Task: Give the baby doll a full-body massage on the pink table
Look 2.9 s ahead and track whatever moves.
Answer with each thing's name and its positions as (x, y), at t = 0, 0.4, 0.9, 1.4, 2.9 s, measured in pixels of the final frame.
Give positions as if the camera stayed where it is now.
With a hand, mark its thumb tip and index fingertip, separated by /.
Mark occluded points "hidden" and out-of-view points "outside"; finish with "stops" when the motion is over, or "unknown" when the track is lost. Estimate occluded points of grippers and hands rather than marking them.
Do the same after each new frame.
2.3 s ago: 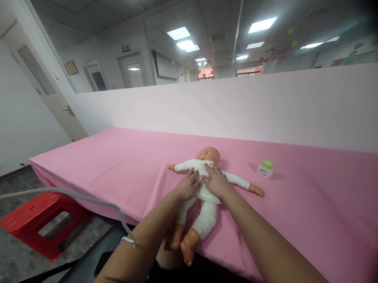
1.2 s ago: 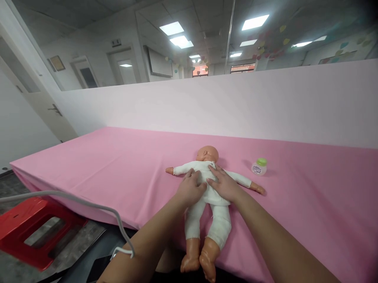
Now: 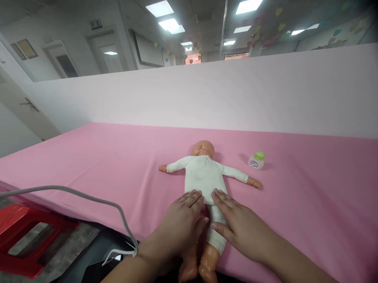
left hand: (205, 219)/(206, 197) (205, 209)/(206, 188) (204, 203)/(205, 180) (205, 198)/(203, 174) (203, 175)/(202, 164)
right hand: (212, 223)/(211, 193) (207, 216)/(207, 187) (206, 203)/(207, 179) (205, 197)/(208, 175) (201, 174)/(206, 163)

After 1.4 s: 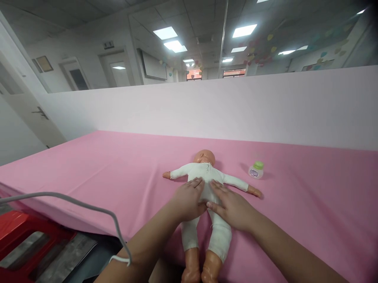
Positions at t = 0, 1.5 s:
left hand: (207, 204)/(205, 181) (205, 182)/(204, 172)
right hand: (207, 203)/(209, 182) (203, 181)/(208, 171)

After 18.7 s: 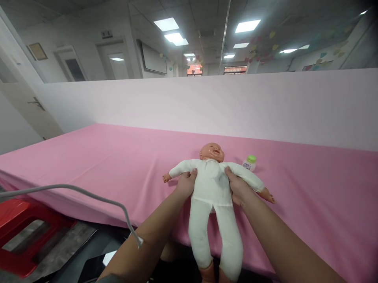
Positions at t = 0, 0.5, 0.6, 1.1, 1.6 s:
baby doll in white onesie: (211, 186) (210, 178) (210, 178) (211, 183) (211, 183)
left hand: (195, 169)/(197, 178) (195, 166)/(194, 174) (196, 167)/(194, 175) (190, 184)/(190, 183) (232, 265)/(226, 200)

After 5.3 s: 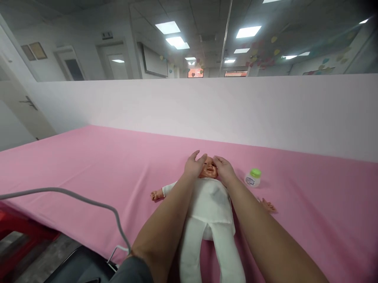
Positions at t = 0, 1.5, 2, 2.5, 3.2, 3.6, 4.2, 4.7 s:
left hand: (205, 154)/(200, 151) (206, 161)/(202, 157) (205, 164)/(200, 158) (201, 161)/(200, 157) (206, 164)/(200, 159) (203, 160)/(201, 158) (205, 162)/(201, 159) (207, 163)/(202, 159)
right hand: (212, 156)/(209, 158) (210, 161)/(211, 157) (206, 163)/(208, 159) (211, 161)/(210, 157) (206, 164)/(210, 159) (209, 160)/(210, 158) (209, 162)/(209, 159) (207, 164)/(209, 160)

